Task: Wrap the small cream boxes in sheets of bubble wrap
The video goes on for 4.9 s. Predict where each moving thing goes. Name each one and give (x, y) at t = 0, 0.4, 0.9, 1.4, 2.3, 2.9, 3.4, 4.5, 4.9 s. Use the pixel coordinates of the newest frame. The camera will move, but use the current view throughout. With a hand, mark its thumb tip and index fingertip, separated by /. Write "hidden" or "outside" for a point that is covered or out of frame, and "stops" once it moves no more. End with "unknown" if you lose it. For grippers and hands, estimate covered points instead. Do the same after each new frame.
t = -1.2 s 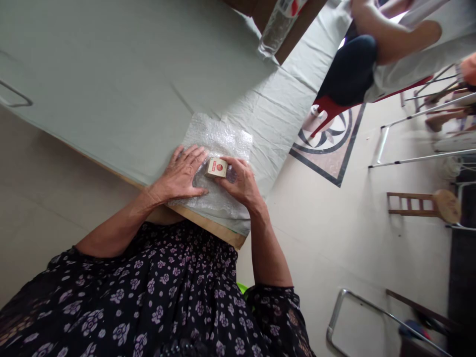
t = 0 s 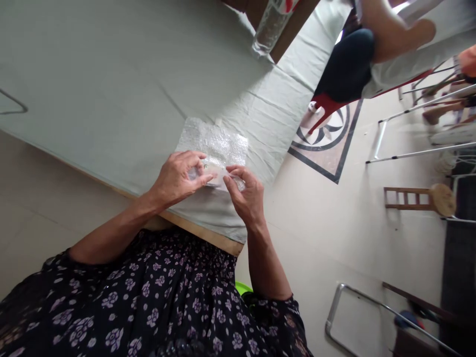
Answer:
sheet of bubble wrap: (213, 156) (213, 156) (213, 155) (214, 154) (212, 154) (224, 157) (226, 164) (218, 160) (217, 159)
left hand: (209, 174)/(201, 177) (215, 170)/(204, 174) (214, 170)/(206, 173) (215, 168)/(205, 170) (184, 169)/(175, 161) (207, 168)/(202, 171) (210, 177)/(215, 175) (212, 184)/(221, 169) (216, 182)/(221, 175)
right hand: (225, 176)/(226, 181) (224, 172)/(226, 176) (227, 185)/(221, 180) (212, 183)/(205, 176) (209, 178)/(205, 172) (208, 181)/(207, 172) (245, 182)/(249, 175) (224, 180)/(227, 158) (230, 184)/(230, 157)

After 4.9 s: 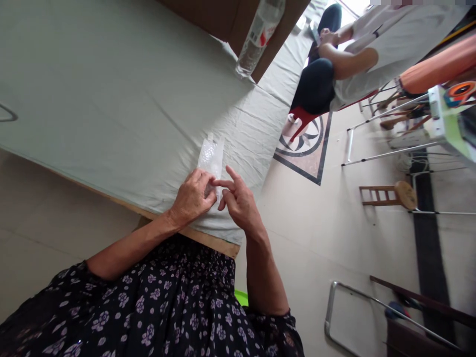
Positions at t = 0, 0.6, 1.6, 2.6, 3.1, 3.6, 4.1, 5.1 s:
small cream box with red logo: (210, 188) (211, 190) (210, 191) (206, 193) (206, 192) (206, 188) (205, 181) (206, 179)
sheet of bubble wrap: (210, 168) (212, 169) (210, 191) (206, 188) (205, 189) (206, 186) (205, 181) (206, 179)
left hand: (211, 189)/(215, 182) (209, 190)/(217, 186) (206, 189)/(206, 183) (211, 193)/(214, 181) (210, 185)/(211, 176) (202, 175)/(205, 173) (199, 189)/(203, 164) (199, 190)/(201, 159)
right hand: (224, 190)/(223, 165) (212, 166)/(221, 170) (210, 200)/(205, 184) (208, 191)/(208, 185) (206, 172)/(206, 175) (202, 196)/(198, 183) (205, 189)/(197, 180) (208, 187)/(215, 165)

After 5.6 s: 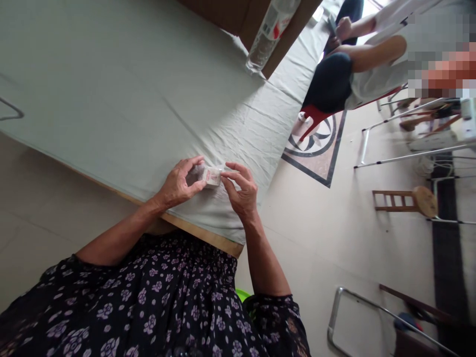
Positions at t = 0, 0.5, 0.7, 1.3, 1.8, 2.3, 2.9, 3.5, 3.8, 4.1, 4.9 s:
small cream box with red logo: (212, 177) (208, 178) (209, 180) (206, 188) (208, 183) stops
sheet of bubble wrap: (211, 176) (207, 176) (209, 178) (218, 170) (218, 165) (213, 167) (214, 164) (207, 177) (210, 168) stops
left hand: (203, 182)/(205, 159) (204, 181)/(204, 158) (206, 183)/(205, 158) (209, 191)/(213, 169) (210, 184)/(208, 172) (176, 168)/(175, 168) (204, 188)/(214, 160) (181, 171)/(176, 155) (181, 161)/(188, 146) (187, 161)/(190, 147) (195, 188)/(203, 168)
right hand: (222, 176)/(217, 176) (212, 166)/(210, 170) (219, 155)/(214, 158) (240, 112)/(233, 116) (220, 171)/(224, 179) (241, 173)/(240, 179) (216, 181)/(219, 164) (235, 181)/(240, 173) (236, 169)/(241, 153) (227, 174)/(234, 157) (232, 180)/(237, 164)

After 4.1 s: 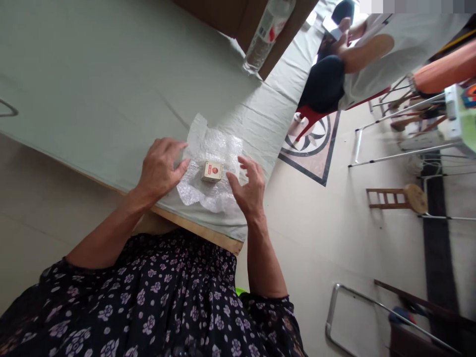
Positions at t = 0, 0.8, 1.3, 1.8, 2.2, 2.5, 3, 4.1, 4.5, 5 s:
small cream box with red logo: (212, 173) (212, 173) (212, 173) (246, 164) (212, 170) (212, 171) (210, 171) (212, 169) (212, 174) (210, 175)
sheet of bubble wrap: (212, 167) (212, 167) (212, 167) (212, 167) (212, 167) (212, 167) (212, 167) (210, 155) stops
left hand: (187, 160)/(189, 147) (195, 186)/(202, 167) (188, 192)/(195, 167) (189, 192)/(196, 162) (188, 192)/(198, 163) (187, 190)/(197, 163) (183, 208)/(192, 201) (206, 168)/(197, 171) (209, 169)/(199, 170) (209, 170)/(203, 167)
right hand: (226, 172)/(233, 155) (231, 178)/(235, 163) (247, 183)/(247, 177) (240, 171)/(250, 154) (211, 179)/(210, 162) (211, 179)/(210, 161) (221, 185)/(223, 163) (218, 170)/(219, 173) (219, 172)/(221, 174) (219, 180)/(213, 175)

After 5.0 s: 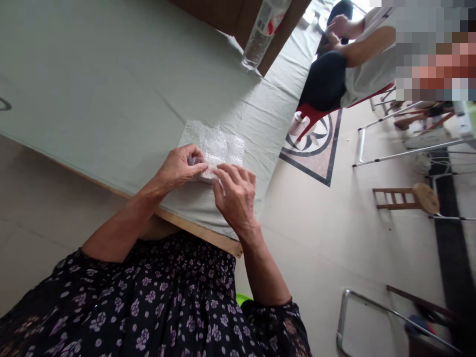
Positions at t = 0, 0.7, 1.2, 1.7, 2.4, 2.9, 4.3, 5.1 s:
small cream box with red logo: (210, 173) (215, 172) (213, 171) (216, 173) (219, 178) stops
sheet of bubble wrap: (212, 153) (211, 153) (215, 151) (223, 154) (224, 161) (217, 160) (217, 163) (221, 159)
left hand: (209, 166)/(202, 164) (186, 162)/(175, 153) (194, 160)/(187, 162) (205, 168)/(212, 167) (213, 176)/(216, 174) (213, 177)/(215, 174) (214, 178)/(226, 160) (214, 179)/(219, 170)
right hand: (219, 177)/(214, 172) (212, 178)/(203, 169) (210, 172)/(204, 171) (215, 176)/(210, 179) (227, 174)/(243, 158) (221, 169)/(229, 150) (226, 157)/(232, 150) (221, 149)/(222, 155)

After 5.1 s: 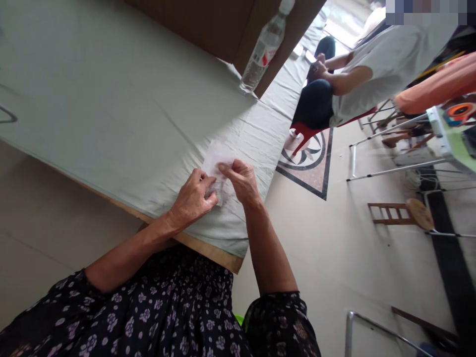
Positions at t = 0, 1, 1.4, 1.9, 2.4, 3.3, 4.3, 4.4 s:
small cream box with red logo: (214, 191) (209, 200) (214, 191) (211, 197) (209, 199) stops
sheet of bubble wrap: (218, 173) (209, 198) (214, 189) (212, 191) (209, 195) (208, 196) stops
left hand: (211, 191)/(216, 183) (199, 199)/(208, 191) (206, 190)/(210, 183) (216, 201)/(218, 182) (213, 200)/(217, 188) (208, 194)/(212, 185) (208, 189)/(210, 190) (209, 189)/(210, 190)
right hand: (218, 164)/(219, 169) (214, 207)/(209, 194) (216, 193)/(217, 187) (221, 188)/(221, 200) (209, 198)/(209, 190) (212, 188)/(209, 187) (209, 211)/(207, 200) (209, 210)/(218, 181)

